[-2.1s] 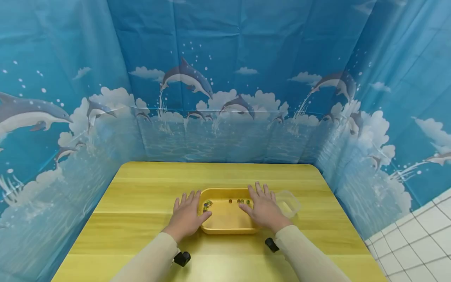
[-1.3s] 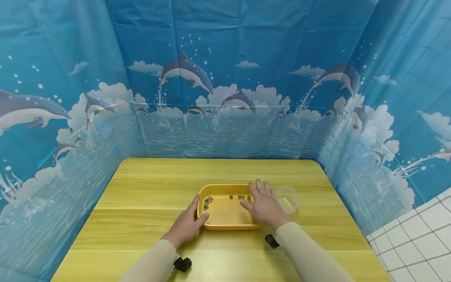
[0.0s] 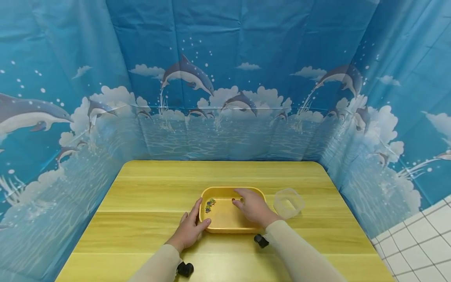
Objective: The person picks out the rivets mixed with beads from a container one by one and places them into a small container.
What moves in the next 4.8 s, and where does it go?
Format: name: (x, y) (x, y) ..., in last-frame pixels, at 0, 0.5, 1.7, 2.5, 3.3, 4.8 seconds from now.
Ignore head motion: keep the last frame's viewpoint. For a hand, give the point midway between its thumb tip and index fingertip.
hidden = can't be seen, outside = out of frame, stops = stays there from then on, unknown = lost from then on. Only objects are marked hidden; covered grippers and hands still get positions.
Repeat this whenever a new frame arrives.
right hand: (240, 196) (232, 195) (224, 196) (221, 202) (220, 207) (219, 210)

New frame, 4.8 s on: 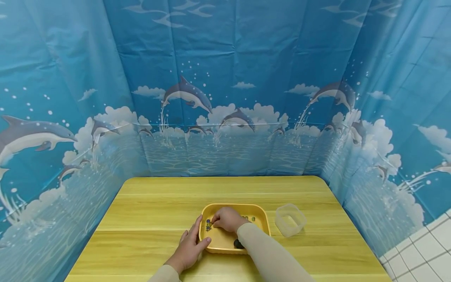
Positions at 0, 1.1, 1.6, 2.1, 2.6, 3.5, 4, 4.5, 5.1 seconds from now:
small yellowish rivet: hidden (213, 225) (212, 225) (213, 223) (215, 219) (224, 209) (236, 204) (255, 202) (275, 203)
right hand: (219, 225) (220, 226) (219, 225) (220, 223) (222, 220) (231, 210) (243, 205) (263, 202) (282, 204)

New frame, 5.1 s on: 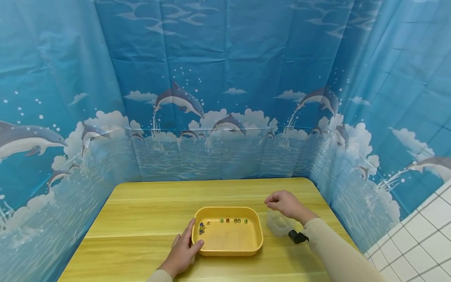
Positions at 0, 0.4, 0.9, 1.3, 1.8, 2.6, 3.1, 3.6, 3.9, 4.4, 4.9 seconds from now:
small yellowish rivet: (266, 204) (274, 208) (278, 209) (279, 210) (279, 210) hidden hidden hidden hidden hidden hidden
right hand: (273, 205) (282, 208) (286, 210) (287, 210) (287, 211) (287, 212) (285, 211) (273, 208) (267, 206) (253, 204) (240, 207)

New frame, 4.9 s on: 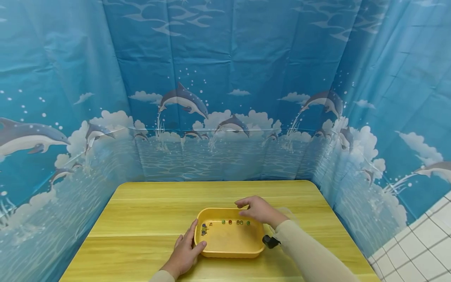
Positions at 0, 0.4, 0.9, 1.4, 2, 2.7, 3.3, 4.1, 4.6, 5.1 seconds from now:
right hand: (243, 209) (235, 211) (227, 214) (222, 217) (219, 219) (217, 222) (217, 226) (219, 229) stops

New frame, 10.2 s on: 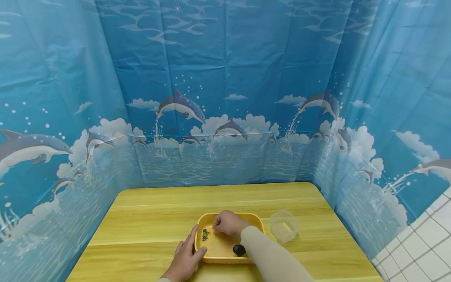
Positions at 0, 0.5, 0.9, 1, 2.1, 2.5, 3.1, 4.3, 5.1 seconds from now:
small red rivet: (213, 230) (215, 226) (217, 224) (217, 224) (227, 217) (231, 215) (238, 213) (261, 212) (278, 215)
right hand: (221, 231) (223, 227) (224, 225) (225, 224) (233, 218) (238, 216) (245, 214) (268, 212) (285, 215)

